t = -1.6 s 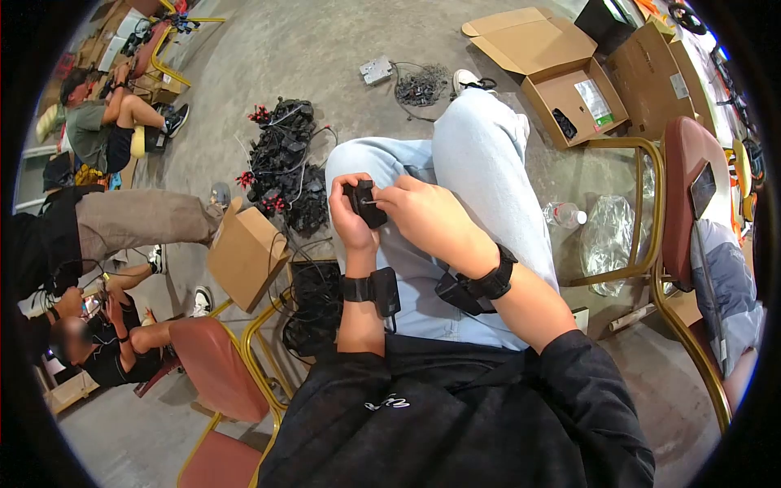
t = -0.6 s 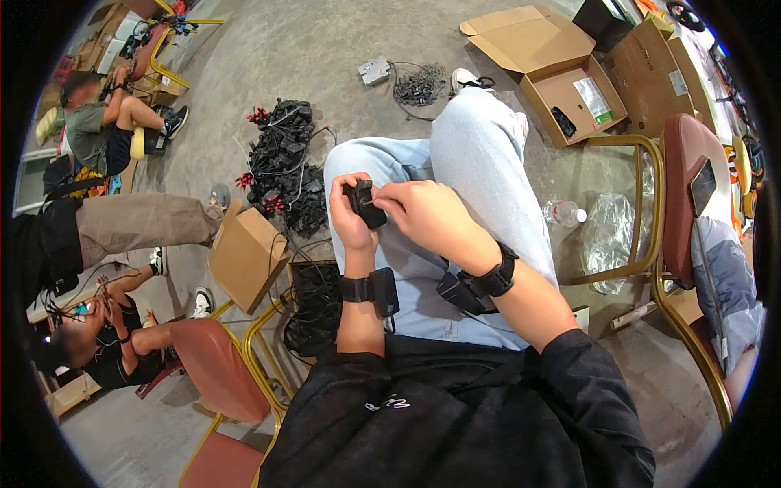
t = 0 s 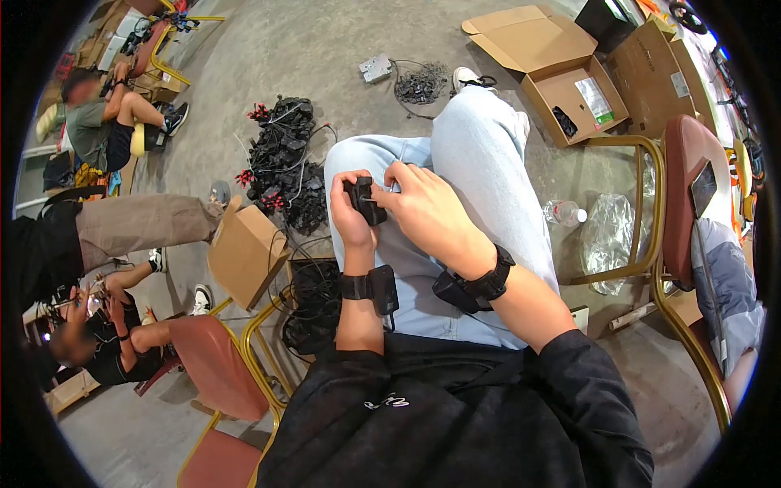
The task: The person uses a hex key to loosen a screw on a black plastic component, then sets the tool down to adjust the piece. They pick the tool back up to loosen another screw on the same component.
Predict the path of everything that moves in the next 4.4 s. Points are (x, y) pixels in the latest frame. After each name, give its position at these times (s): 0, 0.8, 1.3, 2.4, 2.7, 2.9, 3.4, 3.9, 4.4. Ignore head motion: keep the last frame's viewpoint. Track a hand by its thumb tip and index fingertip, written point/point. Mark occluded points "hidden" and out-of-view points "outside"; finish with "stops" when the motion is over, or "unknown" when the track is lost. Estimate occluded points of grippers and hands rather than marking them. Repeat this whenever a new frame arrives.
silver hex key: (398, 176) (391, 186) (379, 196) (379, 199) (379, 200) (395, 186) (393, 189) (376, 197) (372, 199)

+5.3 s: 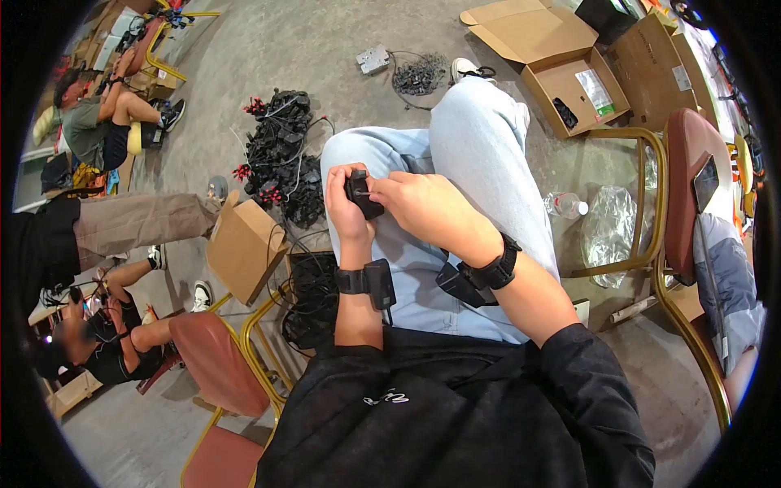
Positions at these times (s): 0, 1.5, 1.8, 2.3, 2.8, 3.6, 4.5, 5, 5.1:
silver hex key: (370, 193) (375, 185) (372, 192) (389, 179) (373, 186) (389, 177) (377, 185) (390, 181) (376, 187)
right hand: (378, 202)/(374, 189) (383, 194)/(386, 193) (382, 197)/(380, 191) (390, 196)/(381, 187) (381, 193)/(382, 187) (397, 197)/(378, 186) (382, 191)/(393, 196) (377, 198)/(378, 189) (378, 195)/(383, 190)

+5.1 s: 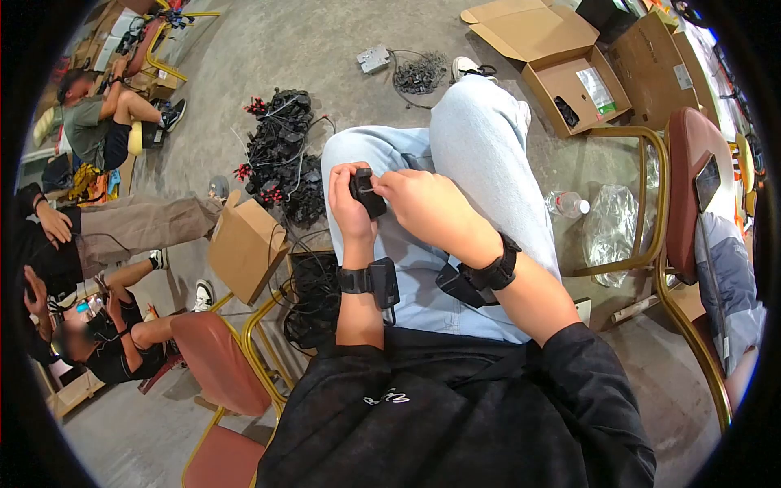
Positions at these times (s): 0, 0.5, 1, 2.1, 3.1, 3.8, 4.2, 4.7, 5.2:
silver hex key: (376, 187) (388, 179) (372, 188) (387, 177) (374, 187) (373, 189) (389, 180) (390, 168) (373, 189)

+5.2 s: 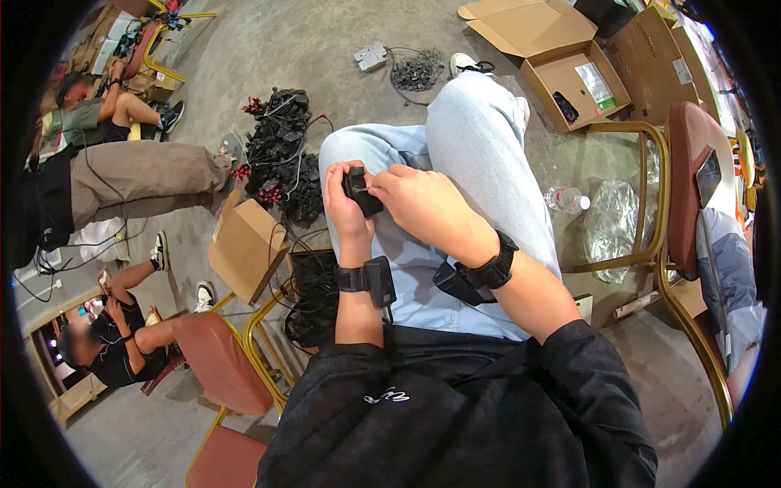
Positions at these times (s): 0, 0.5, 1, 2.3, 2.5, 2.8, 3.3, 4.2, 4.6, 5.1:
silver hex key: (371, 188) (370, 190) (391, 171) (390, 171) (389, 169) (374, 190) (376, 188) (388, 173) (372, 188) (384, 182)

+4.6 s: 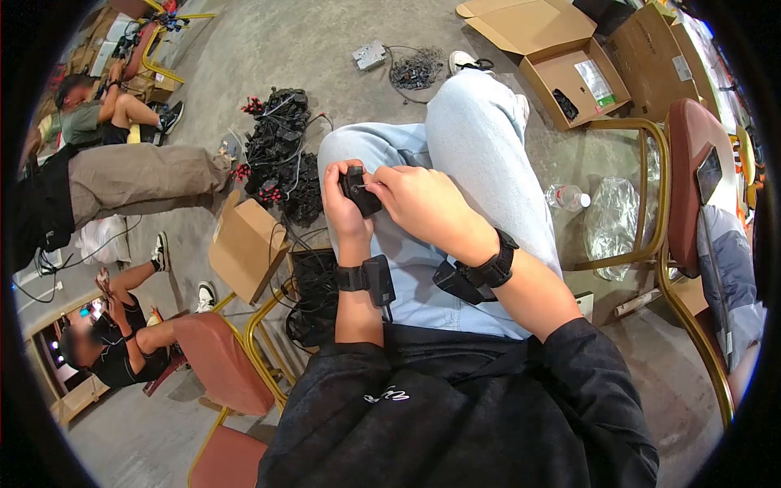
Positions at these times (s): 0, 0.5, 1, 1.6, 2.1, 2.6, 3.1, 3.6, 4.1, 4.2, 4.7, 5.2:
silver hex key: (370, 187) (382, 180) (374, 187) (371, 187) (370, 184) (384, 174) (388, 164) (372, 189) stops

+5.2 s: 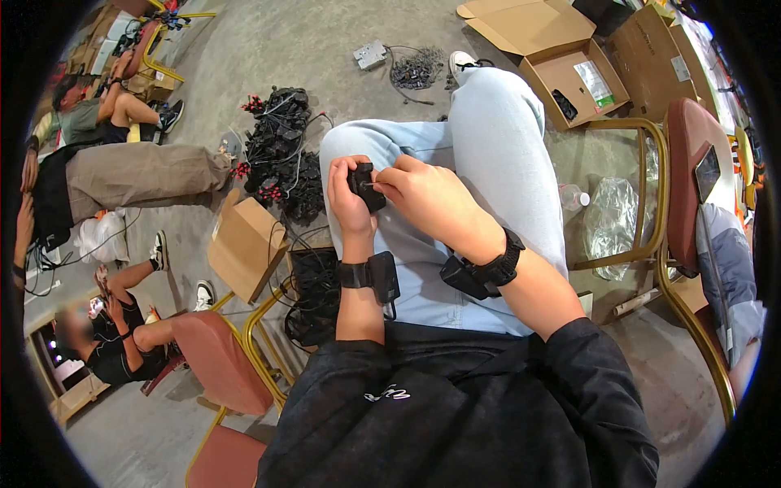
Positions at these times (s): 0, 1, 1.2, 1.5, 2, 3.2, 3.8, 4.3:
black plastic component: (365, 187) (385, 188) (398, 189) (402, 188) (372, 191) (378, 194) (379, 187) (370, 191)
silver hex key: (378, 184) (398, 194) (430, 195) (437, 189) (408, 196) (394, 194) (405, 176) (388, 190)
left hand: (339, 162)/(352, 168) (354, 158)/(368, 165) (370, 156)/(382, 162) (370, 152)/(387, 159) (340, 159)/(361, 169) (344, 164)/(367, 173) (348, 160)/(367, 171) (337, 167)/(358, 178)
right hand: (382, 192)/(387, 186) (403, 195)/(407, 203) (435, 182)/(432, 189) (443, 183)/(444, 185) (413, 173)/(413, 168) (400, 204)/(402, 202) (401, 201)/(395, 192) (389, 203)/(390, 193)

